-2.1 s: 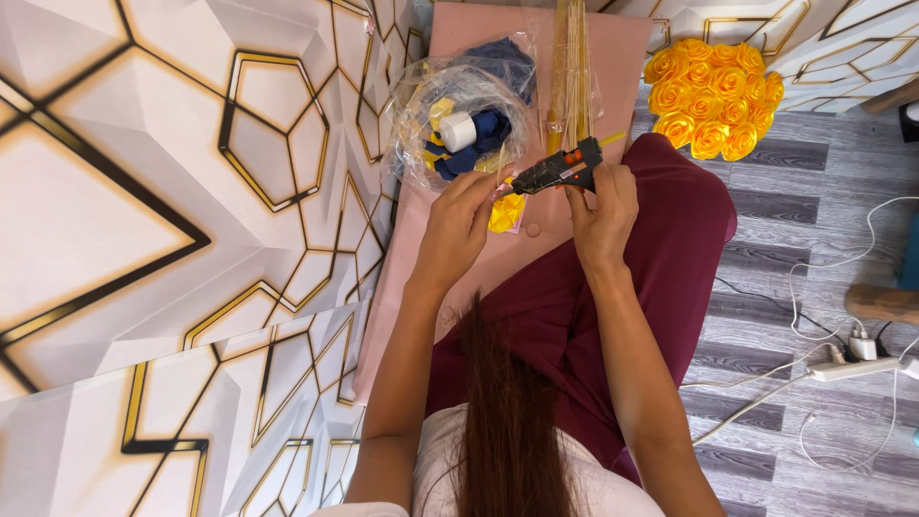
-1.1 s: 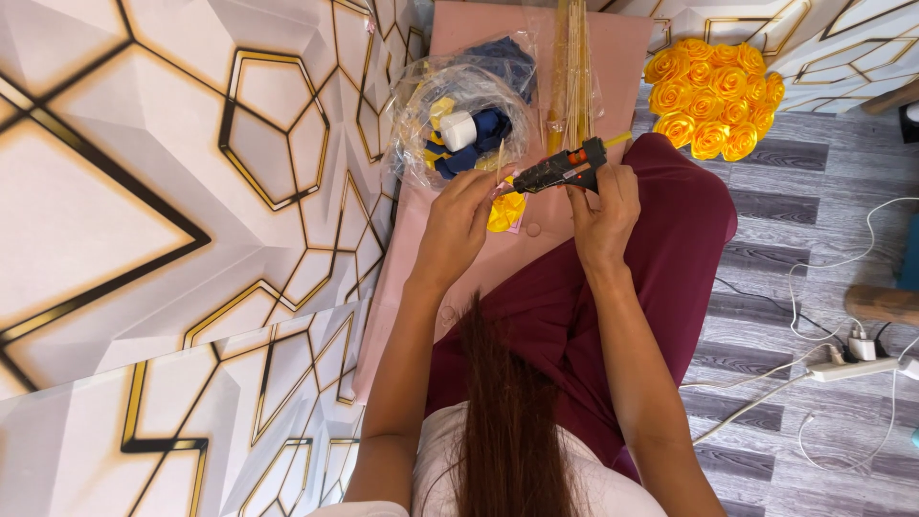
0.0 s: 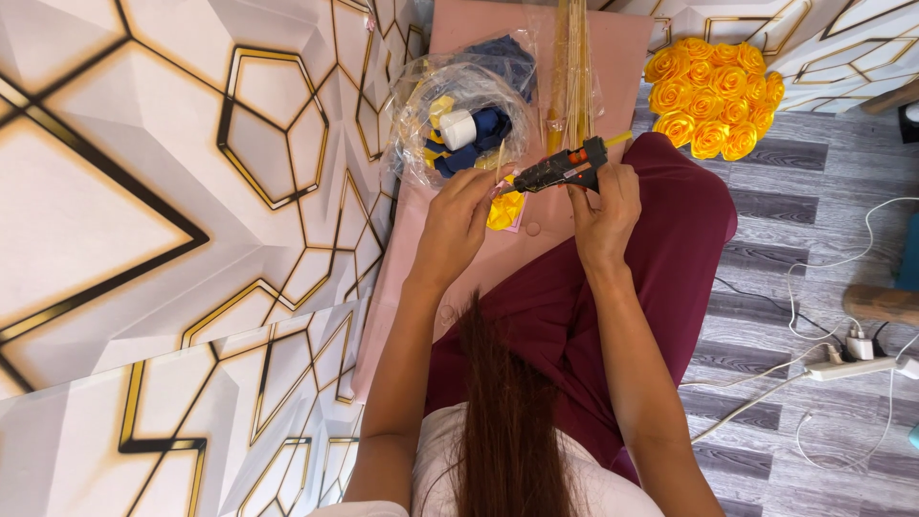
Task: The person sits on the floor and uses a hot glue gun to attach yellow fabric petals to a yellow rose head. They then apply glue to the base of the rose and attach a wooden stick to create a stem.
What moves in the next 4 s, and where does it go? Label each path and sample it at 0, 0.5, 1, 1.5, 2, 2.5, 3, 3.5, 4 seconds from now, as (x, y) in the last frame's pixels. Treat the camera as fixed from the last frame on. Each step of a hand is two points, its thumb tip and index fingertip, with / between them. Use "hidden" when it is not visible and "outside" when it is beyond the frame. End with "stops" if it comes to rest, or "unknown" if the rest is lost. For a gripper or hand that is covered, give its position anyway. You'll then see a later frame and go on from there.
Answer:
black hot glue gun: (567, 167) (567, 167) (568, 165) (568, 166) (600, 150) (561, 185) (554, 193) (521, 199) (552, 202)
yellow fabric rose on a wooden stick: (503, 207) (501, 206) (500, 204) (500, 202) (496, 162) (494, 159) (489, 161) (514, 160) (532, 138)
left hand: (491, 191)/(510, 164) (491, 191)/(509, 164) (491, 190)/(509, 163) (489, 190)/(507, 162) (485, 193)/(501, 172) (512, 270)/(543, 261) (514, 282)/(555, 280) (530, 284)/(584, 288) (529, 245)/(562, 227)
right hand: (570, 180)/(592, 171) (570, 180)/(591, 170) (570, 179)/(593, 169) (571, 178)/(593, 168) (582, 163)/(603, 156) (539, 181)/(552, 189) (535, 194)/(543, 169) (561, 193)/(559, 185) (550, 311)/(526, 297)

